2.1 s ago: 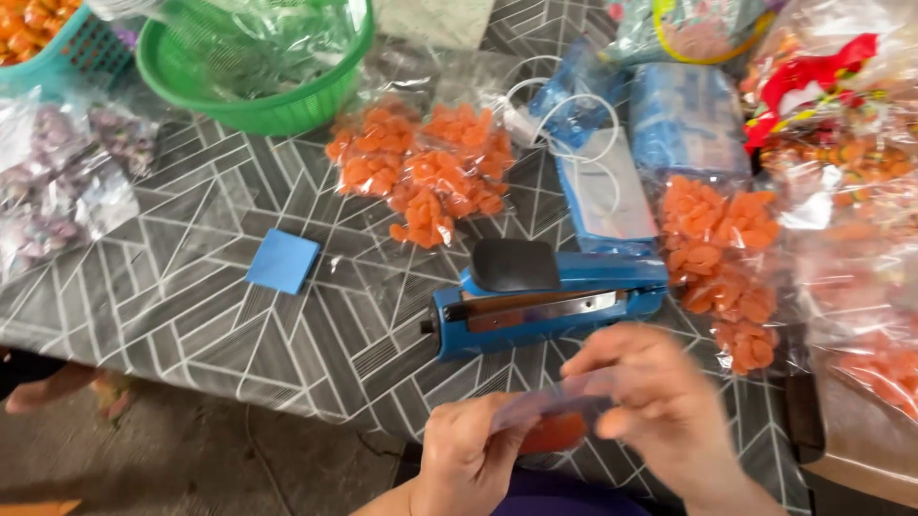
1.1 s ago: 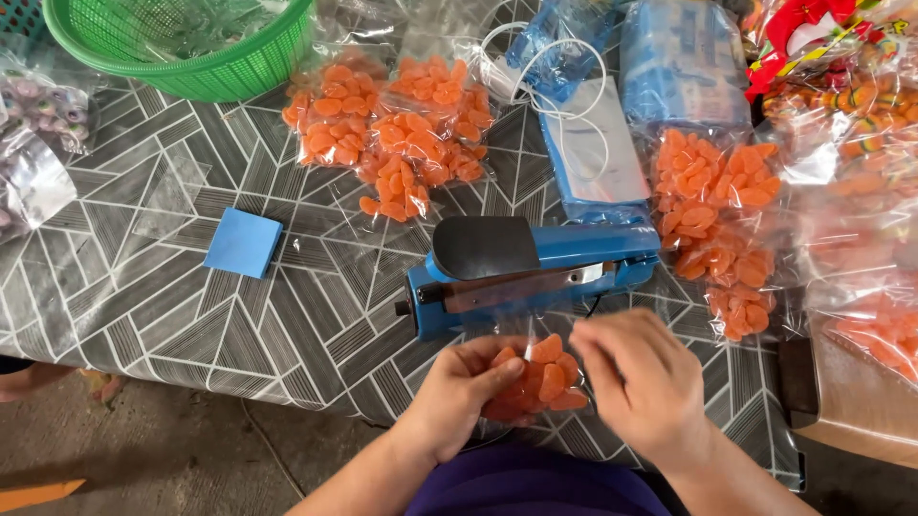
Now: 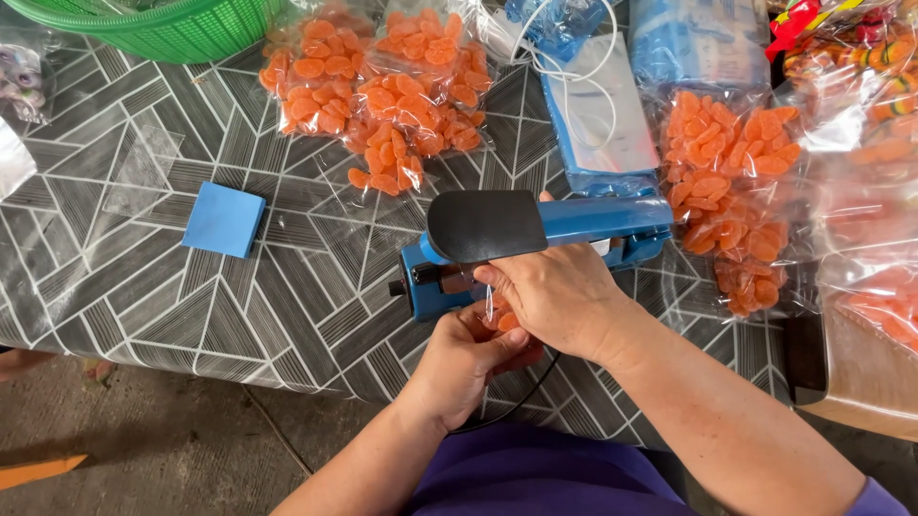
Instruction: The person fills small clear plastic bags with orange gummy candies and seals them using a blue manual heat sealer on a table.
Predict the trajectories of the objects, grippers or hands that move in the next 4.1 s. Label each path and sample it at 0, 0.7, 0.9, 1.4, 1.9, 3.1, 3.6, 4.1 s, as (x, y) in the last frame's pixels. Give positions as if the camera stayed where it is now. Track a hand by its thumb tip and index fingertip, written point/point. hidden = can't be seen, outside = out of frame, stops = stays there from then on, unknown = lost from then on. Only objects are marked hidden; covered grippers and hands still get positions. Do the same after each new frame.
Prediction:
small clear bag of orange gummies: (505, 315) (514, 344) (513, 330) (517, 331) (530, 307) stops
left hand: (524, 331)/(526, 315) (504, 305)/(533, 310) (502, 308)/(528, 316) (515, 325)/(523, 322) (521, 337)/(525, 307) stops
right hand: (483, 267)/(495, 270) (520, 394)/(478, 288) (507, 373)/(471, 268) (497, 363)/(479, 286) (590, 112)/(542, 116) (484, 157)/(502, 168) (482, 155)/(513, 184) (482, 153)/(514, 186)

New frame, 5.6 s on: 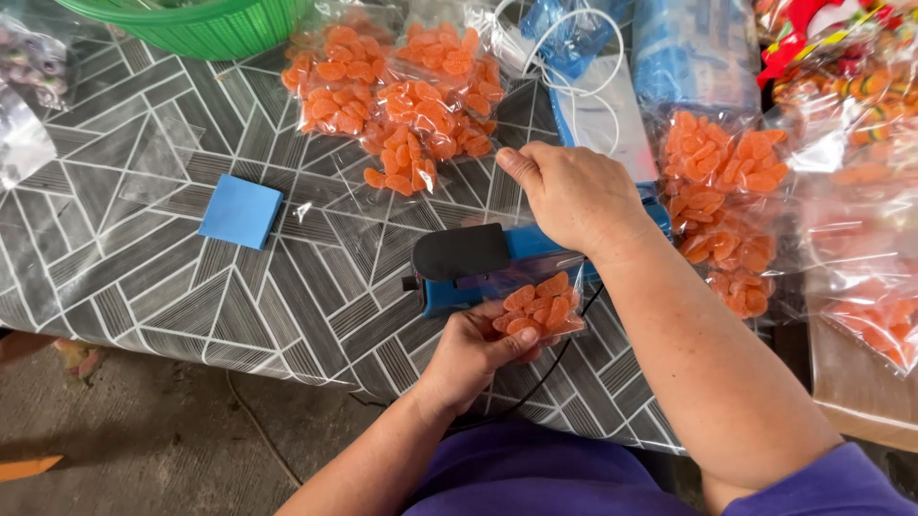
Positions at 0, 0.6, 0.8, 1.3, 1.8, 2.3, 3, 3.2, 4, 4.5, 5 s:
small clear bag of orange gummies: (538, 307) (534, 305) (528, 306) (530, 302) (535, 297) (528, 304) (534, 307) (533, 308) (536, 311) (544, 309) (556, 312)
left hand: (545, 330)/(541, 307) (534, 339)/(539, 315) (534, 339)/(542, 316) (527, 343)/(526, 333) (525, 347)/(530, 335) (530, 335)/(538, 315) (531, 335)/(538, 316) (531, 335)/(539, 312) (536, 344)/(522, 309) (498, 210)/(501, 185) (544, 285)/(549, 289)
right hand: (507, 145)/(523, 188) (645, 242)/(630, 244) (558, 330)/(553, 294) (475, 343)/(512, 249) (475, 335)/(487, 288) (543, 319)/(514, 253) (586, 292)/(581, 295) (594, 297)/(563, 252) (568, 320)/(547, 311) (571, 311)/(564, 314) (567, 303)/(553, 311)

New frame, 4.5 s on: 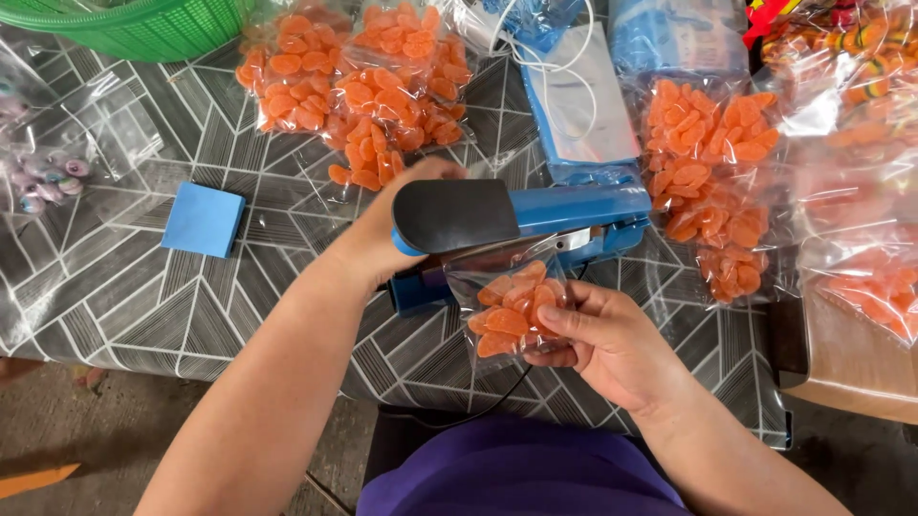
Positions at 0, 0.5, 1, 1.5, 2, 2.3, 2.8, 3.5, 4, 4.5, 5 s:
left hand: (457, 205)/(461, 176) (505, 283)/(511, 286) (511, 305)/(522, 294) (481, 274)/(475, 244) (414, 270)/(467, 249) (424, 270)/(464, 250) (500, 332)/(516, 313) (497, 313)/(506, 312) (497, 312)/(511, 306) (498, 313)/(509, 303) (498, 313)/(499, 315)
right hand: (540, 306)/(535, 309) (535, 298)/(524, 306) (528, 299)/(522, 306) (540, 304)/(527, 304) (562, 288)/(511, 303) (583, 255)/(531, 288) (554, 266)/(550, 304) (703, 193)/(697, 162) (485, 111)/(469, 118) (458, 138)/(502, 179) (453, 152)/(471, 177)

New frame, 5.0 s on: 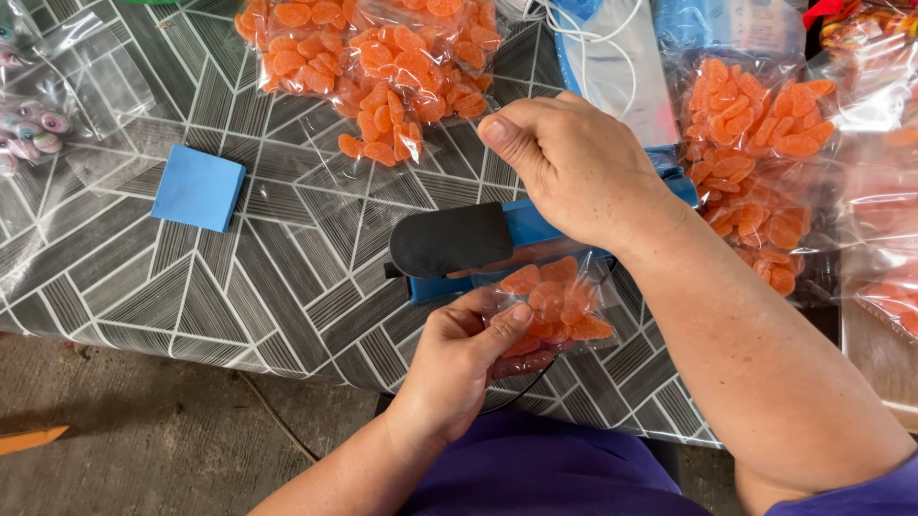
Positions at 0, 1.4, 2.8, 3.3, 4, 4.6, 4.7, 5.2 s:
small clear bag of orange gummies: (551, 308) (547, 303) (546, 303) (519, 327) (544, 305) stops
left hand: (523, 309)/(523, 310) (525, 309)/(536, 304) (524, 307)/(529, 312) (522, 308)/(533, 307) (524, 308)/(532, 309) (523, 306)/(534, 295) (523, 305)/(529, 301) (524, 305)/(537, 289)
right hand: (489, 129)/(501, 157) (482, 134)/(528, 179) (643, 293)/(644, 291) (553, 309)/(494, 253) (603, 289)/(576, 241) (631, 290)/(628, 280) (636, 298)/(642, 295) (621, 328)/(622, 258)

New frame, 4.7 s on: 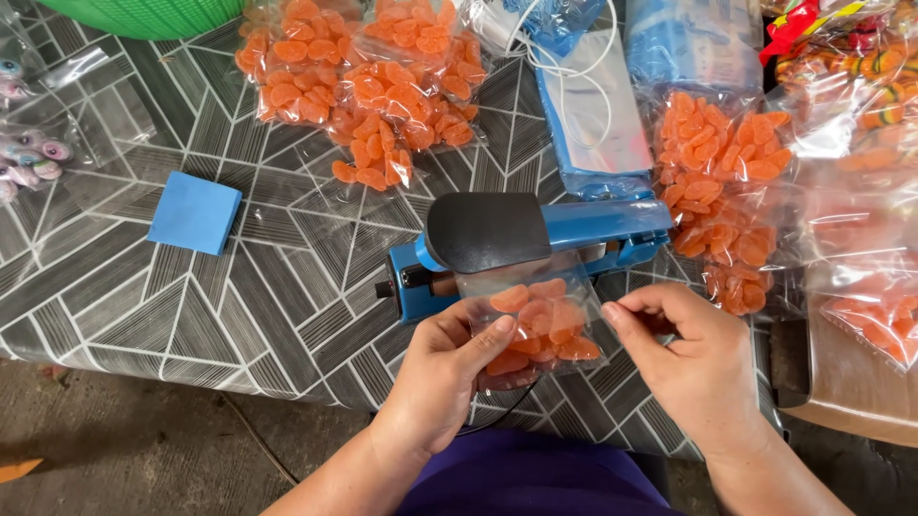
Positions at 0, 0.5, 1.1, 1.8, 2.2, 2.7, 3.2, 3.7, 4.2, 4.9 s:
small clear bag of orange gummies: (535, 325) (532, 320) (509, 337) (544, 321) (540, 318) (540, 324) (535, 321) (529, 316) (533, 356) (543, 388)
left hand: (508, 320)/(513, 317) (509, 320)/(521, 306) (510, 324)/(523, 315) (516, 312)/(531, 295) (515, 310)/(530, 298) (513, 317)/(523, 284) (506, 313)/(516, 283) (510, 312)/(512, 296) (511, 350)/(522, 325) (517, 376)/(532, 365)
right hand: (614, 313)/(619, 310) (598, 340)/(598, 274) (472, 400)/(494, 275) (577, 258)/(562, 266) (573, 254)/(563, 241) (567, 262)/(554, 259) (564, 263)/(553, 250) (556, 267)/(543, 270) (567, 321)/(554, 309) (599, 343)/(596, 343)

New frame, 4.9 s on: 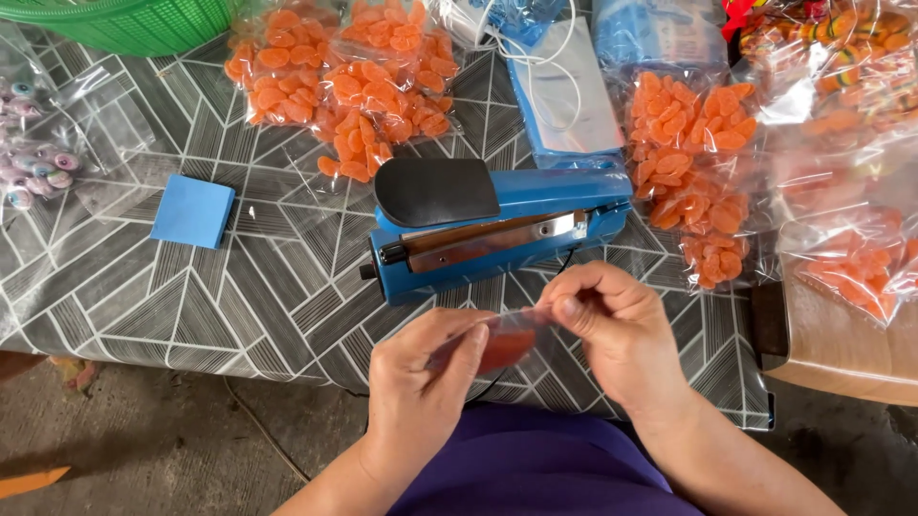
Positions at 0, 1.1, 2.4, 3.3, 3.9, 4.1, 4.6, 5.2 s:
small clear bag of orange gummies: (505, 341) (495, 316) (511, 371) (513, 355) (510, 333) (495, 364) (295, 364) outside
left hand: (478, 329)/(492, 319) (477, 329)/(486, 305) (520, 413)/(526, 427) (503, 371)/(504, 361) (483, 348)/(477, 341) (472, 376)/(456, 351) (284, 341)/(318, 294) (294, 157)/(317, 163)
right hand: (559, 299)/(555, 299) (519, 318)/(530, 297) (554, 388)/(550, 400) (580, 354)/(540, 341) (533, 334)/(524, 327) (533, 351)/(527, 351) (566, 355)/(544, 354) (680, 305)/(688, 296)

